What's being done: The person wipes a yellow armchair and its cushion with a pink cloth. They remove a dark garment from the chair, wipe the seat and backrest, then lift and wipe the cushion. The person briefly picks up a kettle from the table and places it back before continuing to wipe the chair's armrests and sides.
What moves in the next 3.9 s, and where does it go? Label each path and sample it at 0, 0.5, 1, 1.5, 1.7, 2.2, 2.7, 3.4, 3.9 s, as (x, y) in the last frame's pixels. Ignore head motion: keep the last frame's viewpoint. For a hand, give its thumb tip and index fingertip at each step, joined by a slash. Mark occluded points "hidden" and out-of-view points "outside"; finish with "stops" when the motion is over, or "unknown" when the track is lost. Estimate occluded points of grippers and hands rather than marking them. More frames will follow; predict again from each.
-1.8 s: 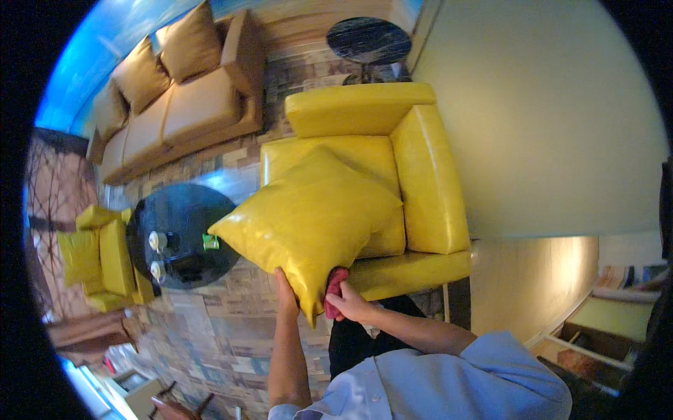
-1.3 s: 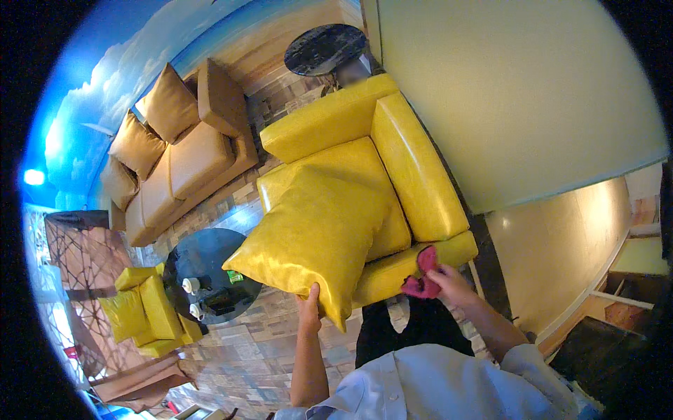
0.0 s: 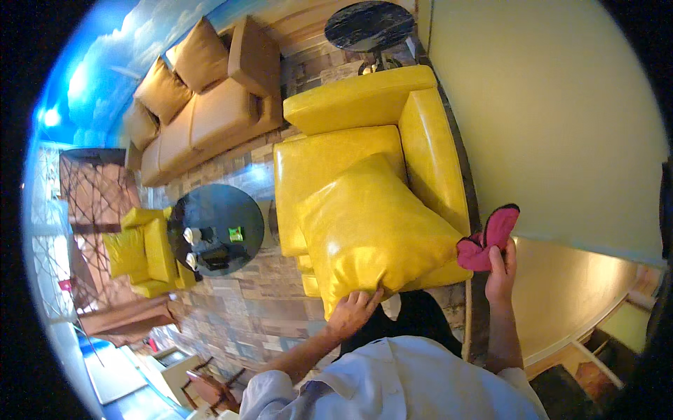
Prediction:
yellow leather cushion: (373, 231) (366, 222) (355, 233) (350, 223) (344, 220) (316, 214) (316, 214) (343, 221) (339, 216)
pink cleaning cloth: (487, 241) (327, 277) (444, 234) (289, 265) (316, 256) (315, 247) (334, 227) (371, 236) (349, 241)
left hand: (364, 304)/(375, 287) (357, 317)/(359, 305) (355, 310)/(337, 286) (338, 301)/(336, 283) (344, 297)/(332, 280) (313, 258)/(304, 247) (307, 261)/(294, 245) (368, 290)/(352, 270) (370, 295)/(355, 277)
right hand: (489, 246)/(490, 231) (334, 294)/(330, 288) (432, 251)/(440, 239) (310, 291)/(294, 271) (330, 269)/(322, 248) (344, 258)/(329, 226) (355, 246)/(345, 213) (378, 254)/(373, 227) (348, 257)/(341, 237)

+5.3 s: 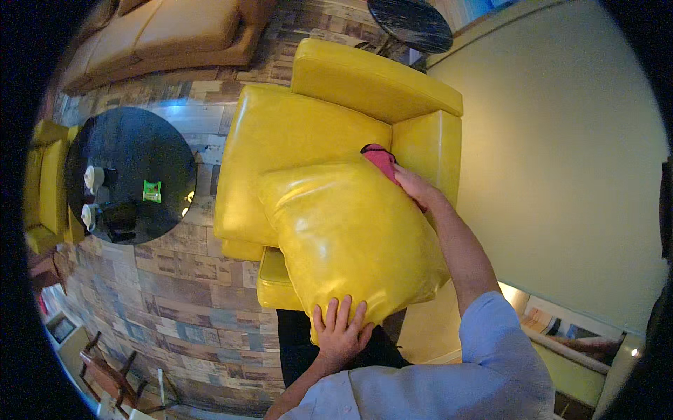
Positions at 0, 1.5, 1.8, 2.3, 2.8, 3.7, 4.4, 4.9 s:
yellow leather cushion: (352, 239) (361, 243) (352, 249) (364, 222) (365, 234) (348, 230) (335, 206) (287, 246)
pink cleaning cloth: (382, 162) (384, 210) (369, 173) (388, 267) (399, 290) (364, 314) (362, 335) (404, 309)
left hand: (369, 326)/(362, 305) (352, 319)/(346, 299) (353, 326)/(345, 304) (351, 325)/(350, 295) (348, 303)/(356, 278) (268, 284)/(272, 256) (253, 252)/(251, 223) (234, 331)/(222, 313)
right hand: (384, 170)/(376, 167) (377, 210)/(387, 192) (344, 169)/(353, 156) (375, 285)/(369, 272) (410, 293)/(407, 284) (378, 319)/(377, 310) (382, 331)/(381, 321) (421, 298)/(416, 289)

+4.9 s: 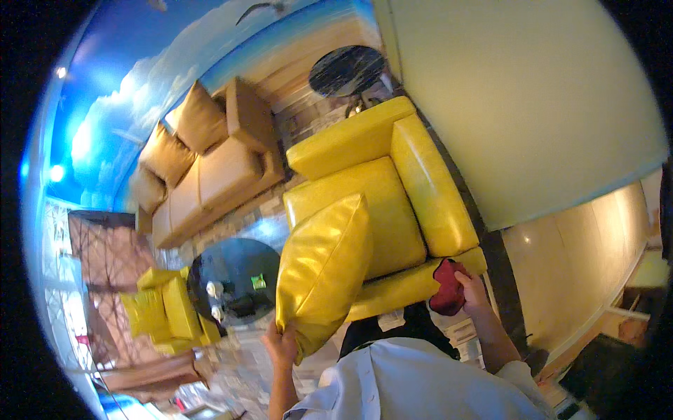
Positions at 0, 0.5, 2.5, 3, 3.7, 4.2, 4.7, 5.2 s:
yellow leather cushion: (324, 273) (290, 291) (211, 249) (214, 250) (214, 240) (205, 241) (201, 253) (207, 252)
pink cleaning cloth: (448, 288) (435, 287) (347, 284) (251, 280) (220, 260) (209, 260) (204, 246) (210, 230)
dark metal electric kettle: (242, 306) (242, 306) (242, 306) (242, 306) (244, 303) (250, 302) (252, 340) (267, 381)
left hand: (290, 323)/(283, 315) (266, 346)/(261, 340) (217, 269)/(220, 275) (230, 268)/(230, 275) (256, 306)/(253, 315) (259, 307)/(262, 308) (264, 347)/(264, 347) (282, 386)/(281, 386)
right hand: (457, 271)/(453, 266) (439, 271)/(435, 264) (340, 275)/(341, 265) (245, 285)/(236, 249) (210, 247)/(201, 235) (201, 248)/(192, 241) (202, 261)/(196, 258) (212, 251)/(204, 251)

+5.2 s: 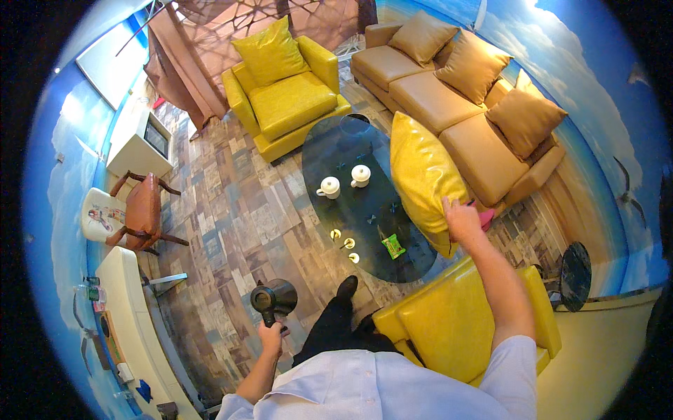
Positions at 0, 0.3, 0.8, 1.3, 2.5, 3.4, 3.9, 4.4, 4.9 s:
yellow leather cushion: (427, 181) (411, 199) (397, 222) (391, 231) stops
pink cleaning cloth: (483, 217) (451, 254) (420, 277) (398, 296) (325, 231) (231, 160) (241, 166) (253, 208) (267, 189)
dark metal electric kettle: (273, 298) (269, 317) (258, 308) (237, 287) (226, 202) (226, 171) (232, 153) (232, 138) (225, 153)
left hand: (279, 323)/(276, 319) (275, 340)/(272, 334) (263, 335)/(260, 331) (241, 317)/(239, 311) (227, 236)/(227, 236) (207, 217)/(209, 212) (196, 198)/(201, 198) (218, 190)/(217, 186) (224, 198)/(223, 195)
right hand: (453, 215)/(447, 198) (422, 258)/(418, 239) (388, 280)/(391, 269) (368, 291)/(370, 282) (330, 226)/(324, 220) (237, 158)/(237, 165) (245, 164)/(237, 173) (248, 177)/(232, 180) (269, 179)/(261, 179)

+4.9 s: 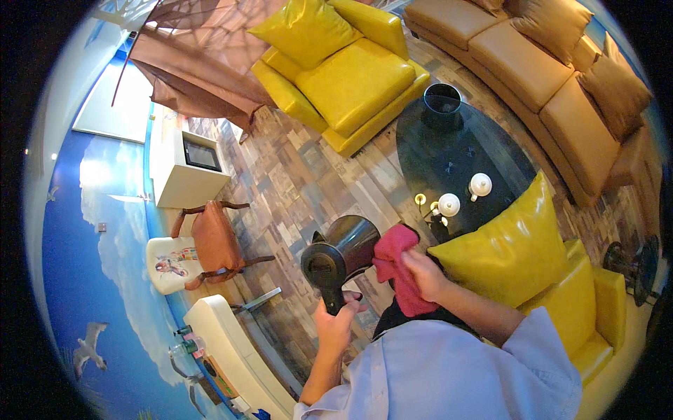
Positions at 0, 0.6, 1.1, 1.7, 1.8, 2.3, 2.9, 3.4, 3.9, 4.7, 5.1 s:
pink cleaning cloth: (401, 266) (389, 247) (426, 233) (474, 279) (467, 290) (442, 283) (425, 298) (436, 337) (445, 395) (515, 392) (515, 384)
dark metal electric kettle: (339, 253) (360, 258) (410, 224) (454, 138) (457, 136) (461, 134) (462, 143) (457, 153) stops
left hand: (353, 302)/(349, 295) (367, 300)/(366, 297) (391, 268)/(391, 264) (434, 167)/(434, 166) (440, 165)/(439, 163) (442, 161)/(440, 158) (440, 159)/(437, 155) (441, 226)/(441, 225) (439, 386)/(442, 382) (519, 376)/(528, 368) (496, 335)/(496, 328)
right hand: (402, 254)/(386, 250) (381, 262)/(373, 248) (422, 236)/(418, 241) (486, 284)/(481, 276) (484, 296)/(479, 287) (459, 294)/(454, 286) (438, 308)/(435, 301) (443, 346)/(444, 335) (439, 405)/(446, 400) (507, 403)/(508, 407) (520, 378)/(520, 392)

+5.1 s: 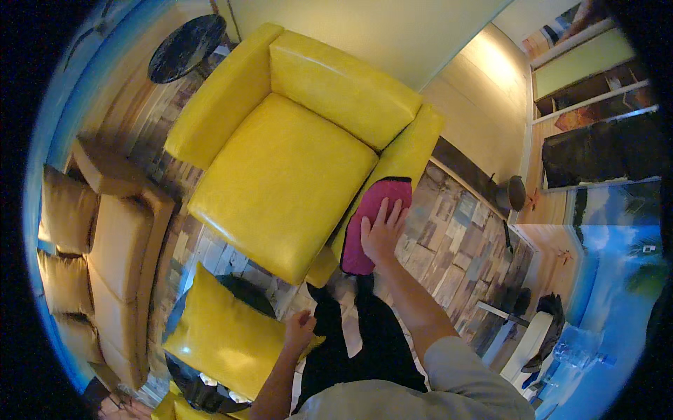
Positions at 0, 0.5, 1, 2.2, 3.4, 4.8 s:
pink cleaning cloth: (375, 223) (415, 146) (402, 180) (250, 223) (216, 201) (300, 187)
left hand: (313, 319)/(310, 313) (341, 303)/(334, 302) (370, 290)/(363, 293) (284, 254)/(272, 263) (281, 250)/(268, 258) (267, 269)/(266, 271)
right hand: (364, 220)/(387, 199) (410, 126)/(433, 116) (393, 176)/(417, 158) (255, 252)/(238, 241) (215, 234)/(211, 229) (308, 207)/(292, 194)

